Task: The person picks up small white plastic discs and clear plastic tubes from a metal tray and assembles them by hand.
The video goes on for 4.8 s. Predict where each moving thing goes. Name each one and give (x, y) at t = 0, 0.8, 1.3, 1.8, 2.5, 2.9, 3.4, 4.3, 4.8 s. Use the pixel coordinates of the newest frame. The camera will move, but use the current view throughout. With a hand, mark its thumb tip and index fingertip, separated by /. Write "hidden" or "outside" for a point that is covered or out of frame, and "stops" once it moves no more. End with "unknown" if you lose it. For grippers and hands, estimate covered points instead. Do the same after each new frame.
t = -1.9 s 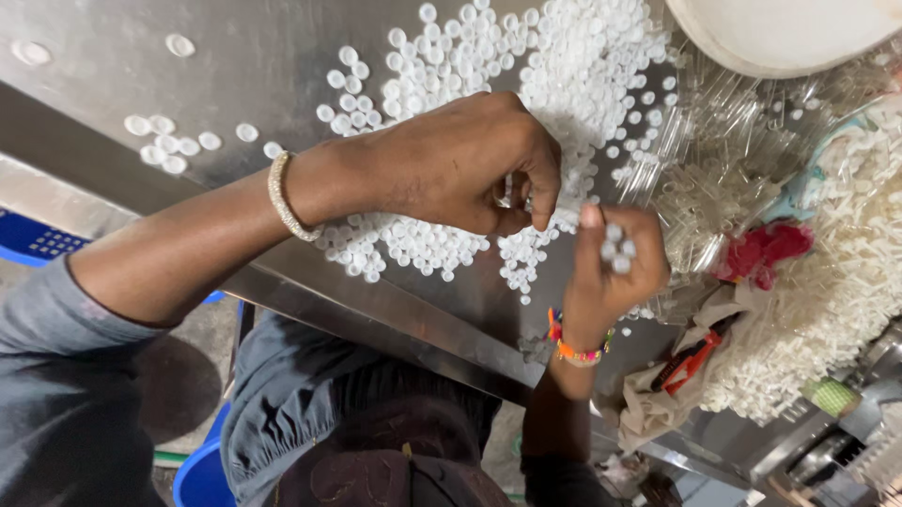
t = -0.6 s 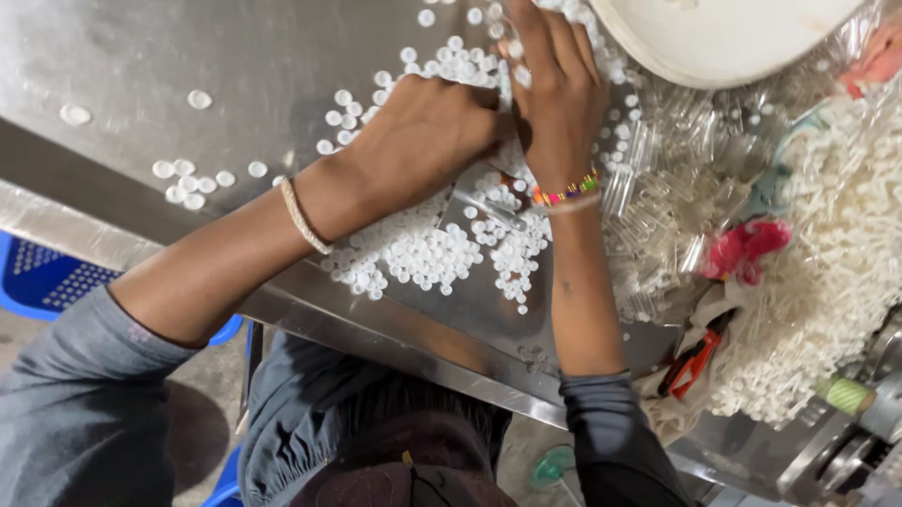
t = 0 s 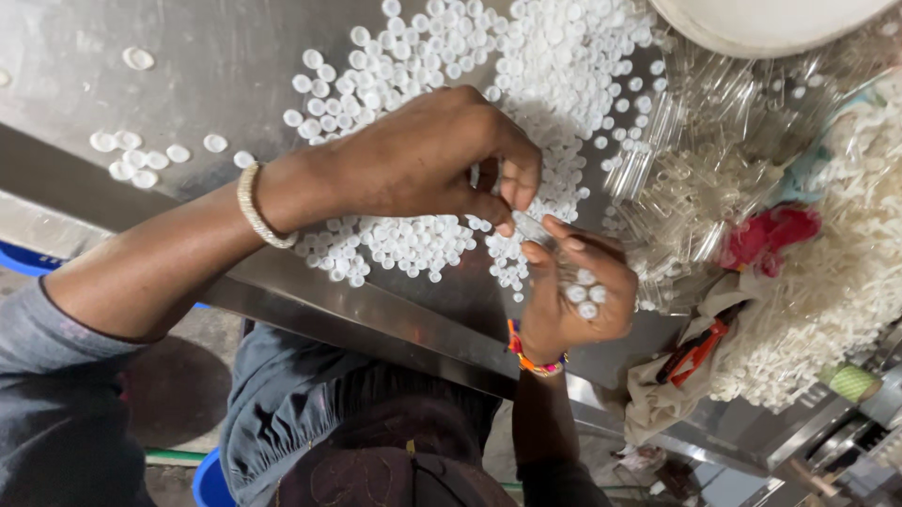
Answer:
pile of small white plastic discs: (543, 77) (543, 77) (543, 77) (543, 77) (543, 77) (543, 77) (543, 77) (543, 77) (514, 110)
left hand: (505, 219)/(515, 202) outside outside outside outside (118, 153)/(127, 118) (62, 222)/outside (281, 302)/(188, 92) (391, 241)/(346, 37)
right hand: (546, 236)/(585, 239) (793, 17)/outside (604, 217)/(630, 206) (589, 242)/(605, 232) (569, 240)/(581, 229) (565, 246)/(578, 233) (529, 244)/(557, 218) (479, 260)/(542, 182) (473, 254)/(551, 184)

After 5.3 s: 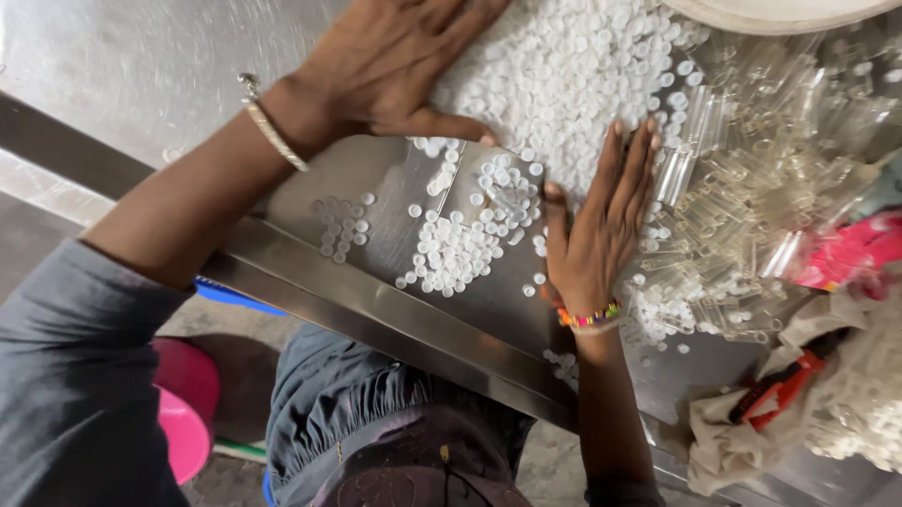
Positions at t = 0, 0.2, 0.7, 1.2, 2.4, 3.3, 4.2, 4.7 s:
pile of small white plastic discs: (564, 77) (574, 73) (528, 74) (579, 51) stops
clear plastic tube: hidden hidden hidden hidden hidden (529, 197) (505, 199) (526, 198)
left hand: (488, 145)/outside (536, 150)/outside (487, 85)/(490, 77) (521, 166)/(530, 166) (497, 81)/(518, 69) (522, 205)/(571, 145) (485, 100)/(536, 91) (501, 113)/(503, 112)
right hand: (553, 179)/(622, 122) (553, 151)/(605, 87) (580, 56)/(544, 4) (559, 184)/(592, 172) (677, 106)/(675, 81) (542, 220)/(565, 215) (519, 224)/(545, 221) (530, 227)/(562, 231)

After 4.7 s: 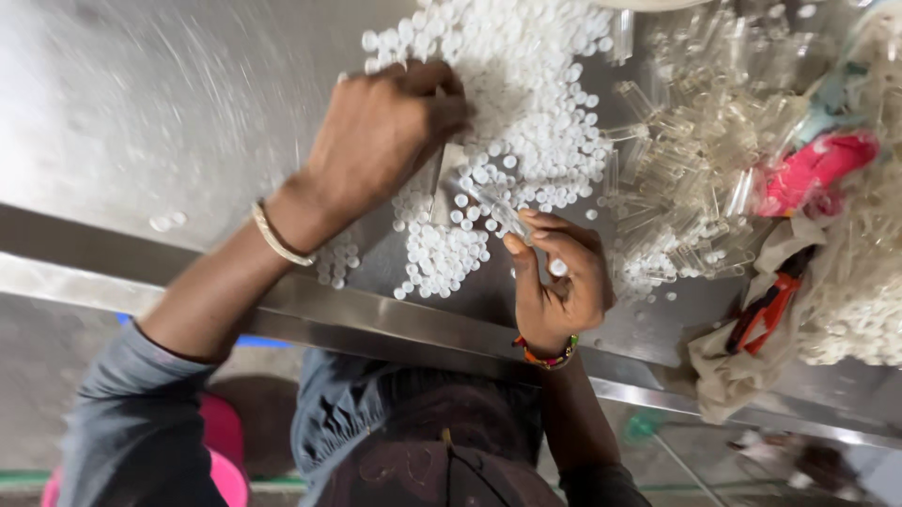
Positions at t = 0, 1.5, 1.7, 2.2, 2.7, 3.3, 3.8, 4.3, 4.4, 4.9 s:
bunch of clear tubes with white caps: (558, 268) (502, 228) (507, 218) (586, 63) (582, 257) (504, 227) (645, 203) (564, 123) (504, 176) (507, 189)
clear plastic tube: (496, 207) (478, 195) (477, 185) hidden hidden hidden hidden hidden hidden hidden
clear plastic tube: hidden hidden hidden hidden (528, 212) (473, 180) hidden hidden hidden hidden
left hand: (456, 125)/(457, 123) (458, 128)/(466, 106) (450, 116)/(456, 105) (480, 140)/(483, 131) (493, 189)/(497, 182) (464, 117)/(471, 81) (473, 134)/(472, 134) (472, 179)/(493, 173) (467, 181)/(486, 172) (456, 189)/(470, 174)
right hand: (506, 233)/(537, 234) (467, 200)/(504, 202) (482, 201)/(510, 193) (575, 44)/(587, 28) (529, 216)/(554, 200) (471, 193)/(503, 202) (605, 162)/(617, 159) (543, 135)/(560, 104) (501, 175)/(515, 146) (482, 183)/(488, 153)

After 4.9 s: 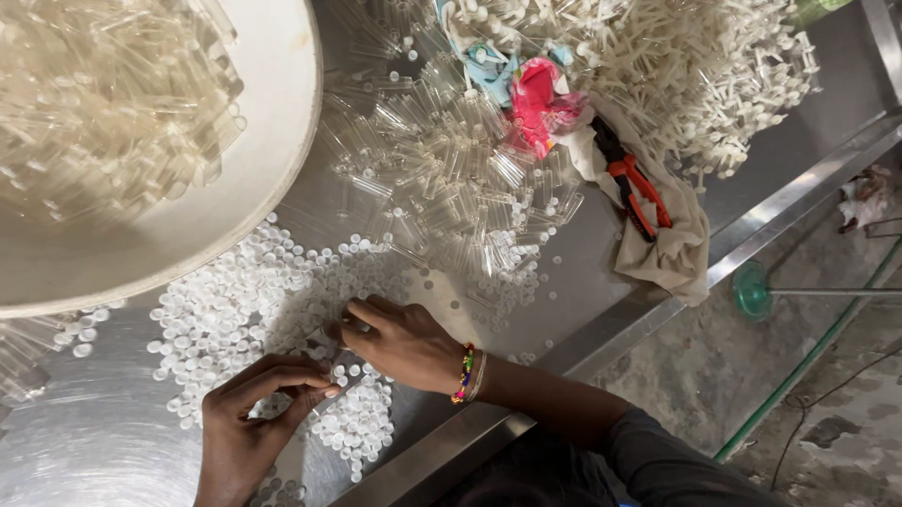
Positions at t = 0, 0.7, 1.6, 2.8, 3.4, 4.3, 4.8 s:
bunch of clear tubes with white caps: (359, 359) (361, 382) (373, 312) (389, 232) (379, 334) (378, 361) (407, 226)
clear plastic tube: hidden hidden hidden (347, 222) (327, 332) hidden hidden
left hand: (329, 392)/(325, 376) (318, 387)/(317, 360) (252, 338)/(242, 321) (307, 386)/(312, 368) (321, 401)/(319, 385) (262, 333)/(256, 318) (258, 338)/(261, 320)
right hand: (364, 348)/(346, 330) (330, 398)/(333, 381) (324, 319)/(340, 314) (364, 235)/(376, 224) (339, 342)/(327, 311) (342, 360)/(332, 344) (377, 224)/(379, 207)

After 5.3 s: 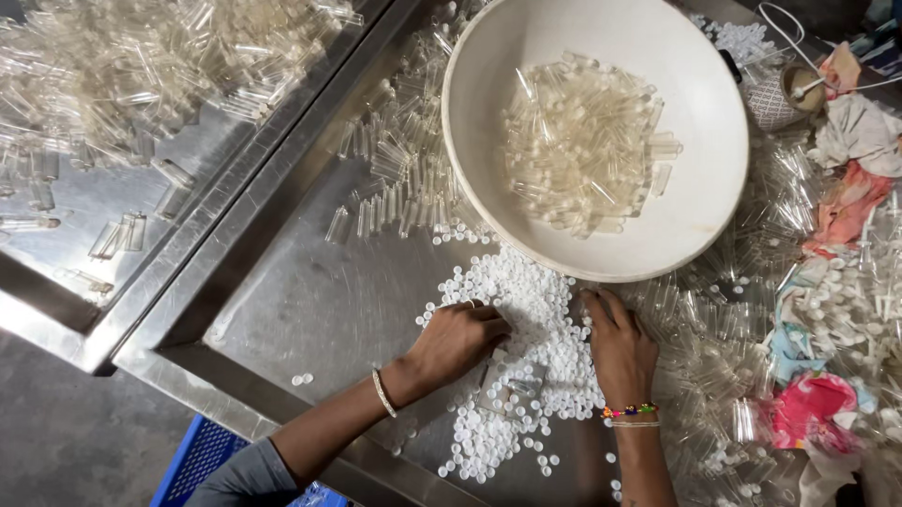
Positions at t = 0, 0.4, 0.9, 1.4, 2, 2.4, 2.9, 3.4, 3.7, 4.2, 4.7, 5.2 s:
bunch of clear tubes with white caps: (616, 383) (599, 391) (528, 477) (533, 440) hidden hidden hidden hidden hidden hidden (579, 430) (578, 453)
clear plastic tube: hidden hidden hidden hidden (575, 358) (552, 387) (521, 425) (500, 406) (495, 406) hidden hidden hidden
left hand: (499, 336)/(502, 331) (504, 378)/(515, 366) (452, 432)/(463, 419) (493, 370)/(503, 361) (479, 365)/(480, 352) (507, 402)/(513, 393) (494, 412)/(508, 405) (495, 399)/(507, 378) (483, 349)/(490, 329) (483, 350)/(488, 340) (503, 416)/(516, 404) (512, 417)/(513, 399)
right hand: (598, 324)/(590, 293) (580, 391)/(580, 357) (501, 451)/(515, 433) (507, 417)/(519, 408) (578, 367)/(600, 342) (574, 388)/(575, 363) (523, 431)/(527, 411) (503, 420)/(510, 401) (510, 417)/(517, 401) (576, 387)/(582, 372) (555, 407)/(566, 397) (540, 419)/(560, 415)

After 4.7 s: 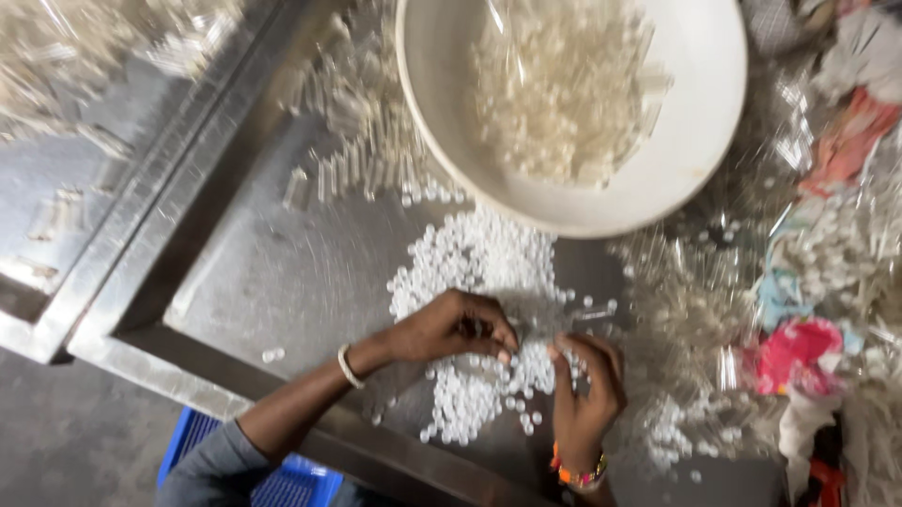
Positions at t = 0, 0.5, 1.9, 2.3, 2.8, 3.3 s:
bunch of clear tubes with white caps: (578, 372) (575, 395) hidden (565, 369) (547, 366) (551, 363)
left hand: (500, 360)/(513, 348) (510, 361)/(512, 342) (472, 319)/(475, 310) (465, 351)/(481, 344) (496, 362)/(502, 350) (501, 358)/(508, 339)
right hand: (554, 350)/(565, 340) (537, 362)/(557, 358) (595, 352)/(605, 335) (558, 354)/(566, 335) (517, 343)/(532, 342) (515, 351)/(523, 333)

